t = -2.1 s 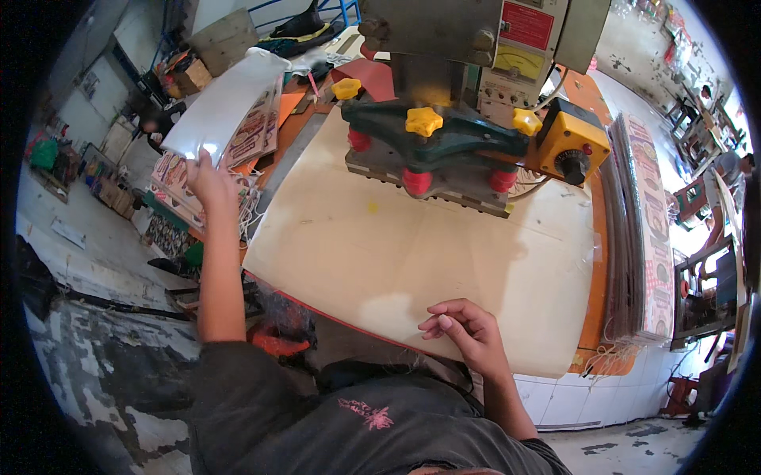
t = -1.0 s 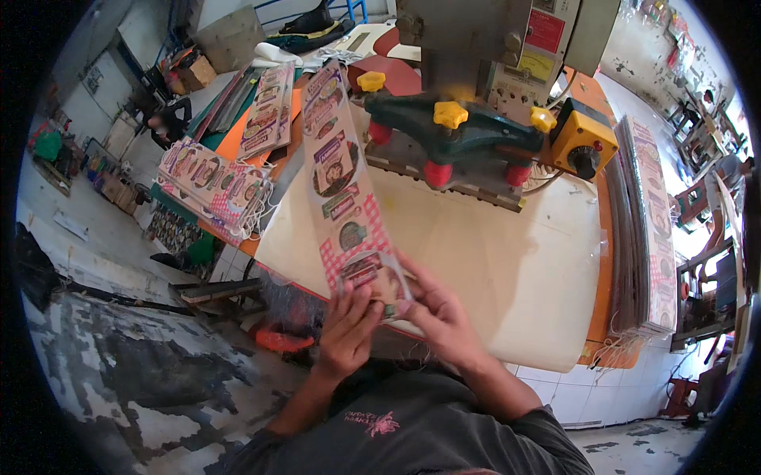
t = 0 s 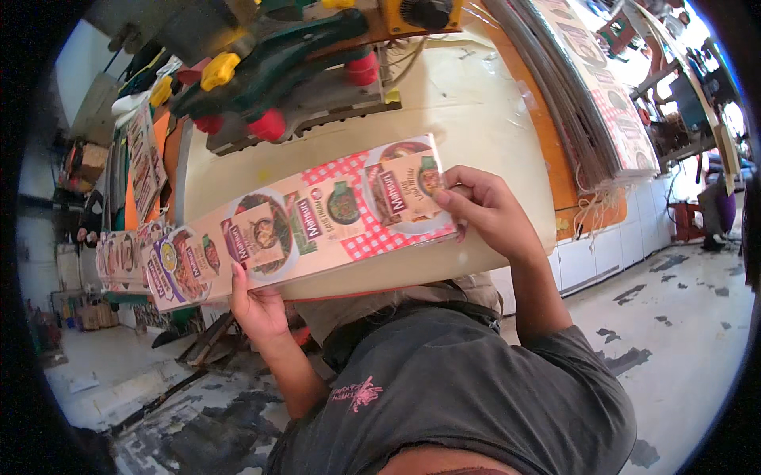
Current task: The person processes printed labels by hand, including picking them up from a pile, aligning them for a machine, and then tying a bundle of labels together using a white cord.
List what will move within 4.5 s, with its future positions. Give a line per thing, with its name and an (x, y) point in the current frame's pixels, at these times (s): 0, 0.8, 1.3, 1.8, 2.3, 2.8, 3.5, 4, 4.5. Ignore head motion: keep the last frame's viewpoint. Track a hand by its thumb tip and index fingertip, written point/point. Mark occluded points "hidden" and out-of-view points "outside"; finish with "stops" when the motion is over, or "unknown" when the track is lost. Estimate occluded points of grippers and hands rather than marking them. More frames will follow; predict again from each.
long pink printed label in clear sleeve: (285, 226) (328, 195) (370, 278) (324, 295) (315, 269) (317, 266) stops
left hand: (226, 270)/(228, 248) (202, 290)/(193, 269) (187, 355)/(197, 339) (318, 244)/(308, 197) (313, 178)/(301, 144) (307, 181)/(298, 153) stops
right hand: (444, 194)/(439, 196) (537, 135)/(532, 124) (466, 162)/(458, 153) (375, 161)/(374, 146) (356, 190)/(340, 165) (350, 181)/(330, 152) stops

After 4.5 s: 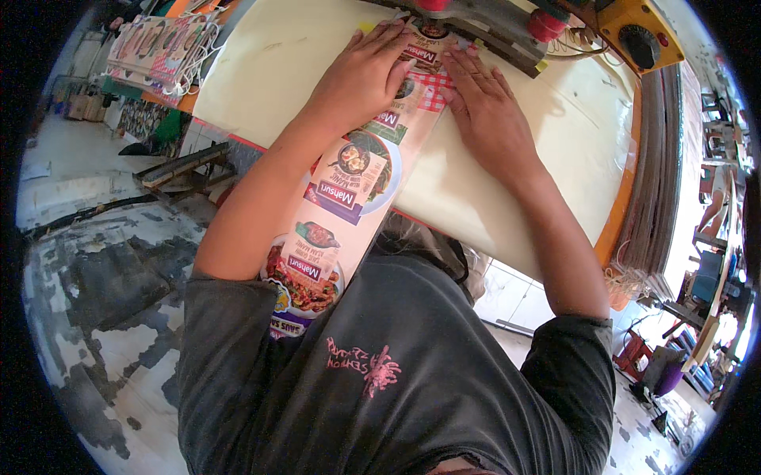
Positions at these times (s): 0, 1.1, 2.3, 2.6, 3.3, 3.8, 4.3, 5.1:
left hand: (406, 64)/(411, 34) (408, 62)/(414, 33) (404, 75)/(408, 59) (404, 77)/(407, 62) unknown
right hand: (448, 93)/(450, 56) (452, 92)/(452, 56) (434, 119)/(425, 102) (431, 119)/(424, 101) (434, 117)/(423, 101) (434, 117)/(425, 100) (435, 117)/(425, 100) (444, 106)/(442, 77)

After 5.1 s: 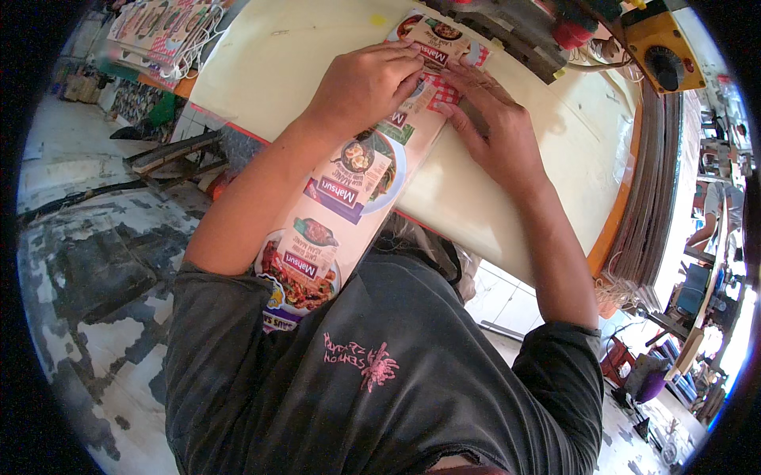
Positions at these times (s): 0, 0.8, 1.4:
long pink printed label in clear sleeve: (363, 151) (302, 158) (306, 155)
left hand: (414, 76)/(419, 60) (390, 110)/(410, 90) (436, 114)/(437, 80)
right hand: (451, 108)/(451, 79) (439, 144)/(442, 138) (485, 90)/(488, 94)

